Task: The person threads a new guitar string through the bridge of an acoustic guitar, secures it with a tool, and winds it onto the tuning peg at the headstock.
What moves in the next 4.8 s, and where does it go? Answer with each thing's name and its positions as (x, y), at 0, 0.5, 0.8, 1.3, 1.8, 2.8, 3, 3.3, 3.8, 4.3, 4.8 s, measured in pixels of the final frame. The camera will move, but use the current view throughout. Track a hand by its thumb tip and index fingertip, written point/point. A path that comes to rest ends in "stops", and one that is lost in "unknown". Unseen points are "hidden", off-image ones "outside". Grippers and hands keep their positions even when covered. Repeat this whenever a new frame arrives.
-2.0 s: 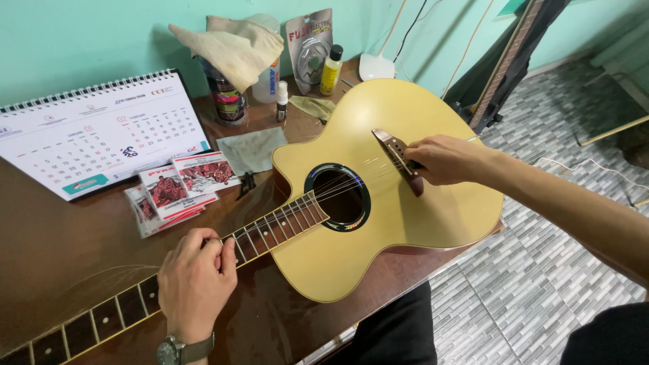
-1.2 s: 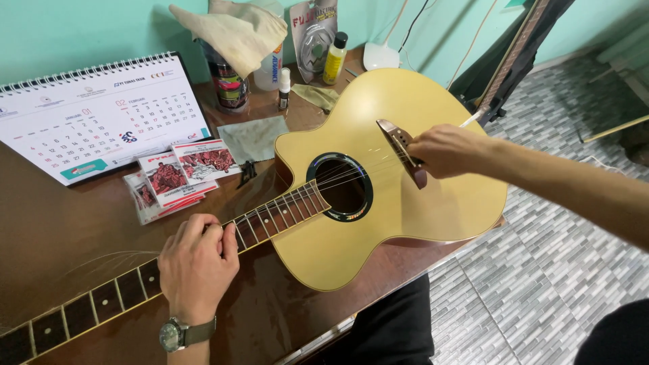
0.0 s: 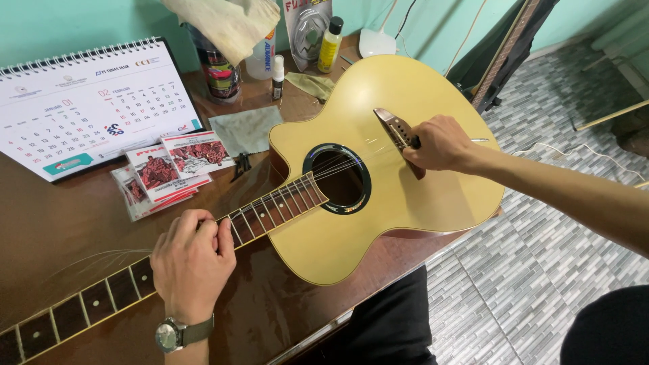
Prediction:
black-handled screwdriver: (446, 142) (445, 138) (459, 121) (438, 130) (398, 136) (429, 108) (426, 113) (423, 115) (423, 116) (423, 117) (411, 136)
left hand: (226, 220)/(214, 244) (226, 221)/(215, 250) (219, 228)/(203, 262) (217, 227)/(200, 263) (217, 227)/(201, 264) (220, 226)/(204, 263) (219, 227)/(204, 263) (219, 227)/(203, 263) (219, 228)/(202, 263) (220, 227)/(203, 263) (216, 228)/(207, 256)
right hand: (414, 149)/(431, 152) (424, 148)/(434, 154) (450, 79)/(449, 117) (446, 90)/(460, 123) (377, 117)/(403, 143) (430, 62)/(435, 80) (425, 69)/(430, 86) (416, 78)/(420, 95) (422, 78)/(425, 94) (415, 85)/(419, 99) (364, 116)/(386, 136)

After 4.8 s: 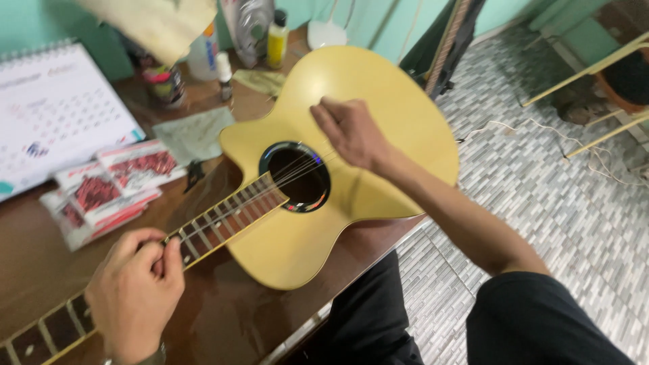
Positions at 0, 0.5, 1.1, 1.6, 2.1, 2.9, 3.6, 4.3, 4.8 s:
black-handled screwdriver: (361, 125) (353, 143) (353, 142) (350, 146) (351, 145) (348, 149) stops
left hand: (170, 242)/(164, 272) (161, 243)/(148, 281) (159, 241)/(143, 282) (162, 243)/(144, 284) (159, 238)/(152, 283) stops
right hand: (312, 108)/(337, 127) (295, 137)/(313, 147) (301, 129)/(320, 143) (287, 154)/(309, 163) (289, 160)/(312, 168) (288, 174)/(311, 175) (289, 175)/(307, 168) stops

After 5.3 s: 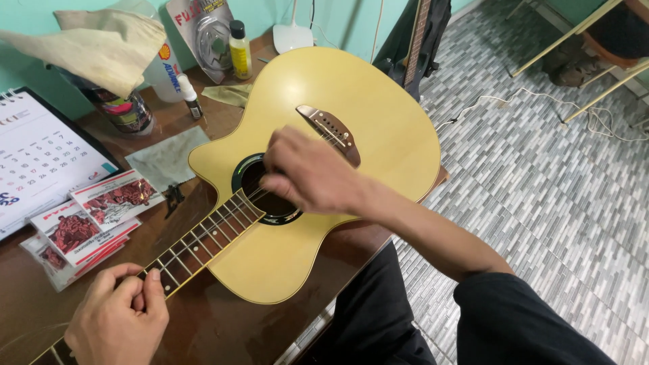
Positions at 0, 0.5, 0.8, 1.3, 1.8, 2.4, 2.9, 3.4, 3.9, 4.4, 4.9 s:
black-handled screwdriver: (351, 141) (381, 128) (383, 131) (377, 117) (322, 154) (318, 152) (318, 159) (319, 161) (315, 162) stops
right hand: (269, 184)/(273, 169) (348, 136)/(348, 135) (357, 136)/(353, 137) (309, 140)/(335, 138) (269, 170)/(297, 178) (260, 161)/(289, 172) (264, 195)/(282, 187) (265, 193)/(294, 196) (269, 200)/(284, 193) (267, 198)/(268, 186) (277, 185)/(269, 175)

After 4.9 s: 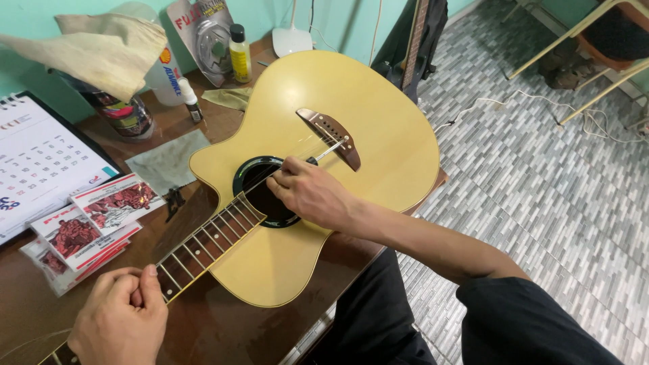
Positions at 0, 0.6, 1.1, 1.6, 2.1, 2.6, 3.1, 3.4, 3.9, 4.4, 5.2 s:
black-handled screwdriver: (314, 160) (314, 160) (313, 160) (310, 170) (382, 128) (380, 135) (377, 139) (377, 140) (380, 140) (194, 123) (195, 169)
left hand: (141, 265)/(137, 309) (140, 269)/(136, 313) (144, 269)/(141, 311) (148, 269)/(143, 312) (149, 267)/(148, 307) (155, 265)/(154, 291) (151, 264)/(150, 295) (148, 265)/(149, 297) (151, 264)/(148, 292) (159, 269)/(149, 293) (159, 265)/(151, 288)
right hand: (278, 187)/(270, 177) (278, 188)/(265, 175) (274, 185)/(275, 182) (266, 202)/(259, 191) (356, 136)/(352, 140) (356, 140)/(352, 135) (360, 144)/(349, 135) (357, 143)/(349, 135) (359, 143)/(351, 134) (194, 134)/(150, 142) (328, 116)/(360, 126)

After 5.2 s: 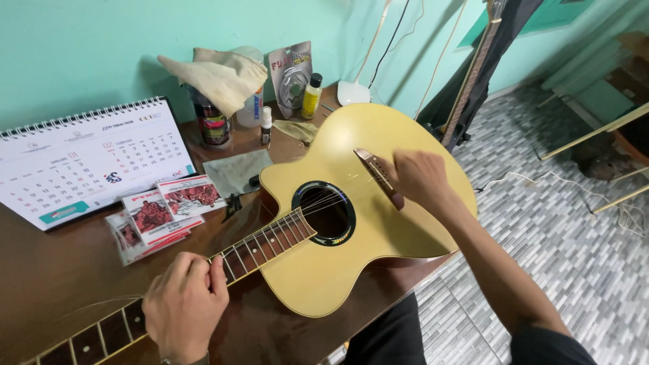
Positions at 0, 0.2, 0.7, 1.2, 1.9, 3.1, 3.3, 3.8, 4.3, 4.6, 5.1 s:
right hand: (381, 159)/(407, 173) (393, 178)/(402, 190) (391, 174)/(402, 187) (391, 172)/(402, 187) (390, 172)/(403, 185) (388, 175)/(400, 181) (399, 179)/(398, 174) (397, 182)/(397, 179) stops

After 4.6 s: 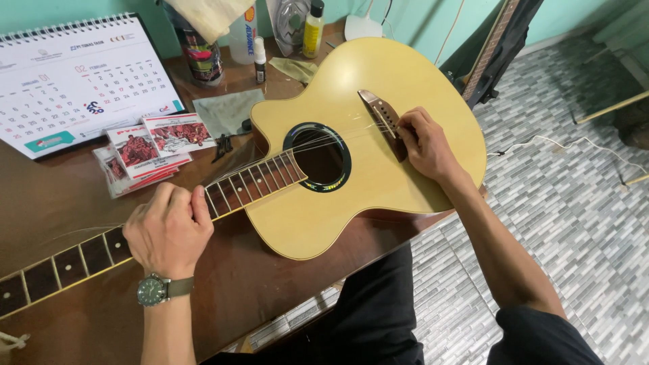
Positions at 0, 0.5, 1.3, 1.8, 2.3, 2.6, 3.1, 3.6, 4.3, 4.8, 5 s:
bunch of guitar strings: (257, 161) (256, 162) (257, 164) (259, 168) (300, 159) (298, 153) (301, 149) (295, 153) (289, 157) (269, 138) (268, 140)
left hand: (196, 185)/(186, 216) (197, 184)/(187, 214) (194, 183)/(187, 212) (199, 186)/(189, 200) (389, 150)/(402, 141) (392, 131)/(393, 132) (383, 131)/(389, 131) (385, 132)/(392, 129) (391, 135)/(392, 122) (396, 142)/(391, 129) (394, 141)/(390, 131)

